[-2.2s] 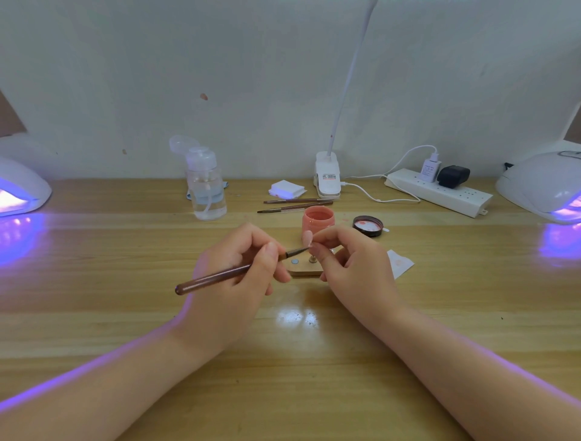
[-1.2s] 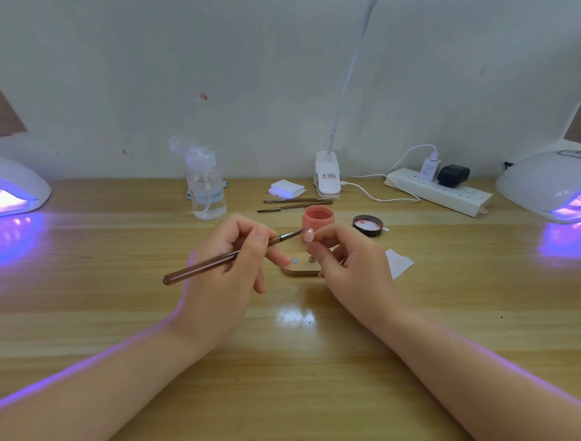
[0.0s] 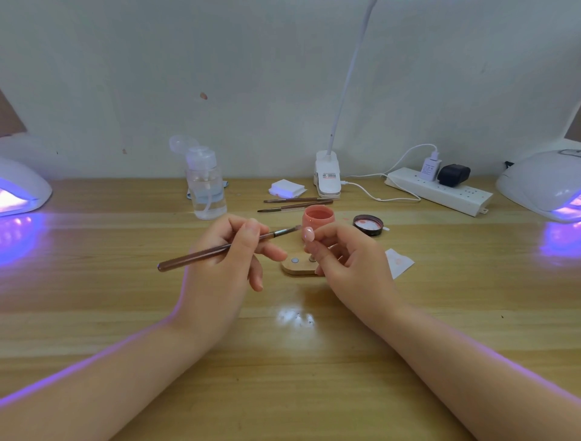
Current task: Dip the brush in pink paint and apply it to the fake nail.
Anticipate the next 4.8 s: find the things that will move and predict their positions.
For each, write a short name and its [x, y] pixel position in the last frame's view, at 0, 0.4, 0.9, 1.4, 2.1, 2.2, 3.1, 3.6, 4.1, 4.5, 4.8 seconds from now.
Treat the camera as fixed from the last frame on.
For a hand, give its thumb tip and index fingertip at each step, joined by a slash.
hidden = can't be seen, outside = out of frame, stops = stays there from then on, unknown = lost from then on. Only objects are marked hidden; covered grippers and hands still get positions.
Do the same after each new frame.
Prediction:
brown nail art brush: [228, 248] [228, 250] [232, 258] [232, 257] [230, 252] [232, 256] [245, 239] [255, 236] [250, 249] [245, 250] [245, 253]
fake nail on metal peg: [309, 235] [309, 235] [309, 235] [307, 236] [309, 234] [309, 235] [304, 229] [287, 249] stops
left hand: [248, 222]/[263, 238] [250, 222]/[264, 239] [262, 231]/[273, 250] [258, 231]/[271, 247] [253, 224]/[265, 239] [257, 228]/[270, 245] [271, 229]/[268, 216] [273, 231]/[277, 215] [269, 243]/[271, 229] [262, 236]/[267, 231] [259, 239]/[270, 236]
right hand: [304, 239]/[305, 242] [306, 240]/[306, 243] [305, 239]/[305, 242] [305, 241]/[306, 244] [305, 238]/[305, 242] [306, 236]/[304, 241] [304, 236]/[304, 242] [291, 251]/[295, 259] [313, 252]/[330, 263] [309, 248]/[319, 264] [314, 249]/[316, 257]

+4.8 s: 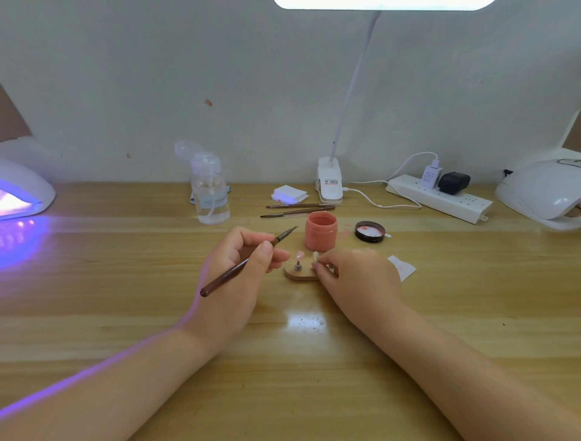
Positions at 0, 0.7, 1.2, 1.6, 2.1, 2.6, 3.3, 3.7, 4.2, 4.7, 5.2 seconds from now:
brown nail art brush: [251, 259] [250, 260] [271, 279] [265, 286] [267, 275] [271, 282] [274, 276] [268, 284] [268, 275] [268, 188] [320, 185]
fake nail on metal peg: [315, 256] [319, 252] [320, 240] [320, 240] [319, 241] [318, 242] [322, 239] stops
left hand: [264, 246]/[275, 243] [266, 246]/[275, 240] [288, 265]/[302, 250] [284, 268]/[299, 260] [287, 261]/[299, 251] [293, 270]/[306, 260] [297, 264]/[311, 257] [292, 265]/[304, 262] [290, 258]/[305, 254] [289, 187]/[294, 194] [322, 205]/[324, 206]
right hand: [317, 256]/[319, 264] [319, 255]/[321, 261] [319, 248]/[316, 247] stops

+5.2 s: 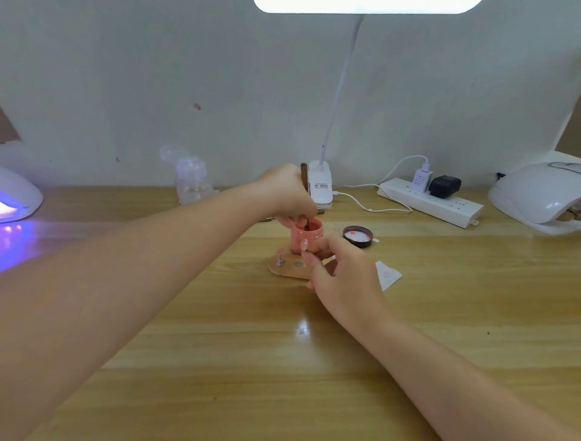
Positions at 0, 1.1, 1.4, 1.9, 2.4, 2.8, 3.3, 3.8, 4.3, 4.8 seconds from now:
brown nail art brush: [305, 189] [242, 202] [230, 219] [249, 271] [249, 275] [249, 275] [231, 282] [232, 265] [237, 285] [238, 271]
left hand: [308, 209]/[310, 211] [251, 202]/[254, 205] [245, 214]/[258, 217] [270, 260]/[282, 250] [268, 263]/[282, 256] [268, 264]/[282, 260] [258, 264]/[271, 266] [253, 251]/[269, 250] [266, 269]/[277, 269] [262, 256]/[273, 253]

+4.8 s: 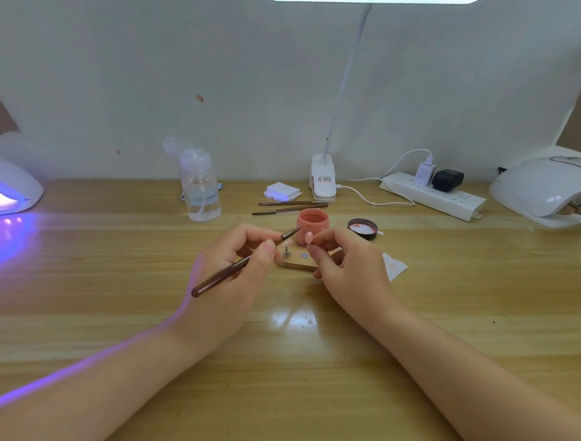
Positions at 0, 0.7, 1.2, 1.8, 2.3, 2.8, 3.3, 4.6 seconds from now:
brown nail art brush: [248, 260] [254, 262] [245, 270] [254, 268] [248, 270] [252, 257] [236, 258] [254, 234]
left hand: [272, 246]/[283, 243] [275, 249]/[287, 247] [274, 256]/[285, 258] [278, 253]/[292, 250] [275, 258]/[287, 253] [275, 243]/[287, 243] [258, 242]/[274, 245] [269, 224]/[275, 223]

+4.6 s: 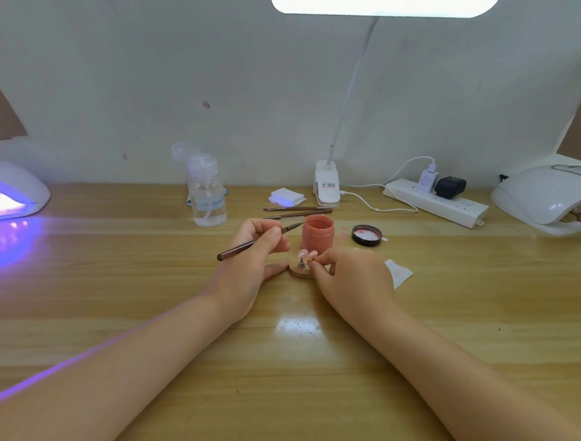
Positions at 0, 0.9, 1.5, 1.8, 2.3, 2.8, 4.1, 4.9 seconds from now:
brown nail art brush: [261, 240] [245, 246] [241, 244] [249, 243] [263, 245] [257, 245] [306, 177] [281, 178]
left hand: [276, 230]/[282, 229] [259, 237]/[267, 235] [255, 235]/[263, 233] [263, 233]/[270, 230] [279, 235]/[285, 232] [270, 235]/[278, 233] [308, 183]/[307, 195] [283, 181]/[287, 186]
right hand: [311, 255]/[314, 262] [368, 268]/[374, 273] [346, 254]/[361, 267] [313, 257]/[321, 270] [313, 252]/[320, 268] [330, 252]/[343, 262] [328, 252]/[328, 255] [328, 255]/[327, 256]

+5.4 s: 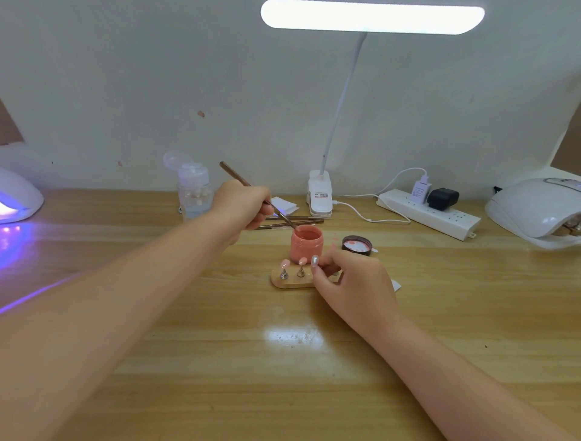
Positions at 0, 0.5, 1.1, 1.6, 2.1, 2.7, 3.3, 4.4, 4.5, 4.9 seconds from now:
brown nail art brush: [260, 197] [248, 199] [255, 205] [238, 220] [269, 277] [269, 278] [265, 288] [275, 285] [267, 291] [267, 289]
fake nail on metal peg: [314, 261] [314, 260] [314, 260] [316, 255] [319, 249] [317, 250] [318, 250] stops
left hand: [265, 200]/[266, 203] [253, 199]/[256, 204] [260, 204]/[263, 209] [264, 210]/[263, 201] [282, 269]/[304, 256] [284, 271]/[303, 257] [282, 273]/[299, 271] [288, 281]/[304, 265] [279, 280]/[297, 271] [279, 278]/[298, 269]
right hand: [316, 267]/[314, 268] [316, 265]/[313, 266] [316, 265]/[313, 267] [318, 258]/[315, 261] [320, 256]/[318, 253] [320, 256]/[318, 256] [321, 257]/[319, 255] [321, 254]/[319, 252] stops

